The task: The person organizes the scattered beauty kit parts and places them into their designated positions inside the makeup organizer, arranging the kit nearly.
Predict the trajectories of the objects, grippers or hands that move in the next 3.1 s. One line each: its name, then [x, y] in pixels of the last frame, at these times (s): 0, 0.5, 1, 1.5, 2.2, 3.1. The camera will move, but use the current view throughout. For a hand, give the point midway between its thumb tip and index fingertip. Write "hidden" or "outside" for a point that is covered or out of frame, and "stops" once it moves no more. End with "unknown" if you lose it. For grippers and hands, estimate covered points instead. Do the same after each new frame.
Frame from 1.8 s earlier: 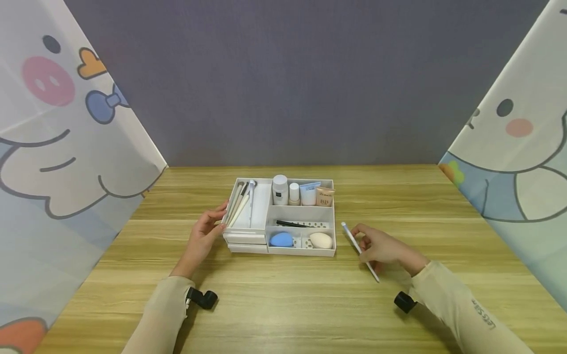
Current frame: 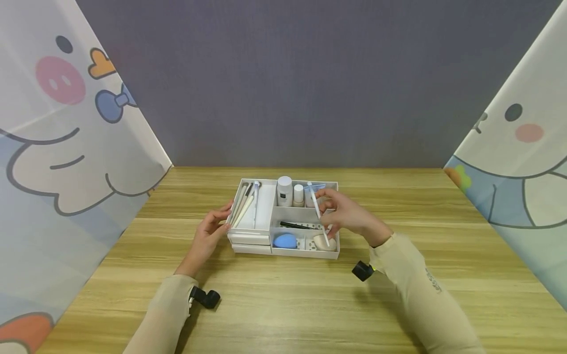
slim pale blue makeup brush: [319, 214] [301, 210] [285, 207] [273, 198] [263, 196] [262, 205]
right hand: [318, 213] [298, 207] [281, 203] [270, 195] [259, 194] [258, 197]

